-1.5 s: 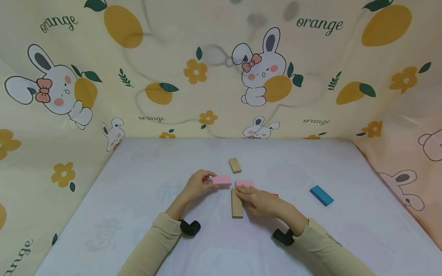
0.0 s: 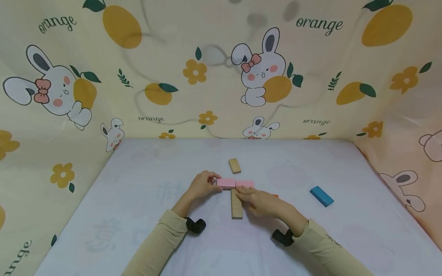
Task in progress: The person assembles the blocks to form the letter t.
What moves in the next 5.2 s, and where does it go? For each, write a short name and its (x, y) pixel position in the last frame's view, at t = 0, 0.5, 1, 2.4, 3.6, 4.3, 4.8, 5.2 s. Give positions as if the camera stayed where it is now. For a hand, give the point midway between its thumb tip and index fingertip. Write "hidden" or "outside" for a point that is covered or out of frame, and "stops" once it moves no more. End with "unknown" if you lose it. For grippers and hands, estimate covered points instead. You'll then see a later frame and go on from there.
left hand: (226, 184) (226, 185) (227, 186) (224, 185) (240, 201) stops
right hand: (248, 198) (248, 198) (248, 199) (248, 198) (246, 183) (248, 170) (245, 165) (244, 163)

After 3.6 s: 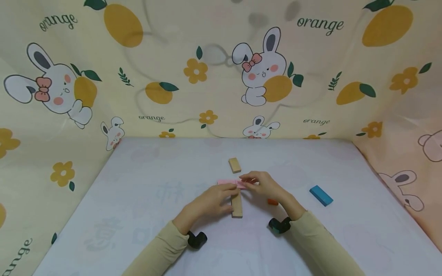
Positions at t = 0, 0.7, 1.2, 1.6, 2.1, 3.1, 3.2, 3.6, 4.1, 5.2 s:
right hand: (246, 182) (248, 170) (245, 164) (244, 163) (241, 164) (240, 165) (240, 165) (240, 166) (240, 168) (240, 172)

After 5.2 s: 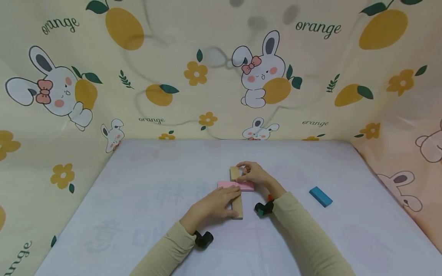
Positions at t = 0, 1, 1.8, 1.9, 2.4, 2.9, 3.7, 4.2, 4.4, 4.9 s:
right hand: (240, 173) (241, 174) (241, 173) (241, 173) (241, 172) (246, 172) (258, 184) (265, 193) (267, 195) (281, 196)

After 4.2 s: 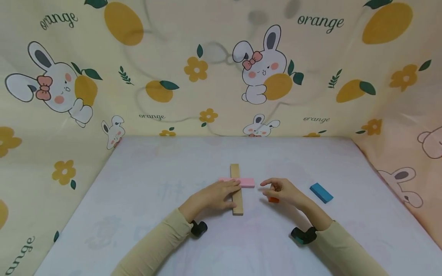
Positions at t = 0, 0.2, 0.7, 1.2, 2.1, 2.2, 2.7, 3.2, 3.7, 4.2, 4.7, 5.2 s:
orange square block: (274, 199) (274, 199) (274, 199) (274, 199) (274, 196) (274, 196) (270, 198) (265, 201) (258, 206) (253, 209) (250, 213) (249, 218)
right hand: (266, 189) (268, 192) (281, 192) (282, 196) (280, 197) (280, 197) (277, 199) (272, 202) (264, 206) (259, 210) (257, 214) (255, 219)

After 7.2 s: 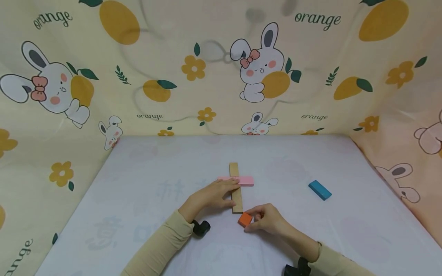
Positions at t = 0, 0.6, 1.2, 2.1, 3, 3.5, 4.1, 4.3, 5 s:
right hand: (248, 221) (247, 222) (246, 222) (254, 209) (269, 198) (282, 191) (296, 185) (302, 185) (319, 183)

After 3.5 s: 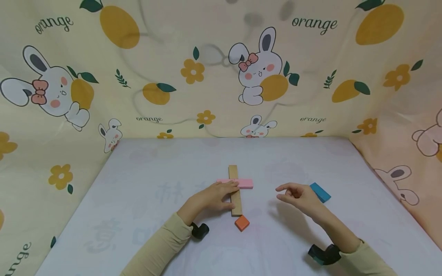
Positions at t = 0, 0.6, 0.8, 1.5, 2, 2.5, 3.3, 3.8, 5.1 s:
blue rectangular block: (320, 192) (320, 192) (320, 192) (320, 192) (320, 192) (320, 192) (318, 191) (318, 191) (309, 189)
right hand: (281, 193) (294, 187) (301, 187) (318, 186) (326, 186) (327, 191) (325, 193) (325, 193) (315, 190)

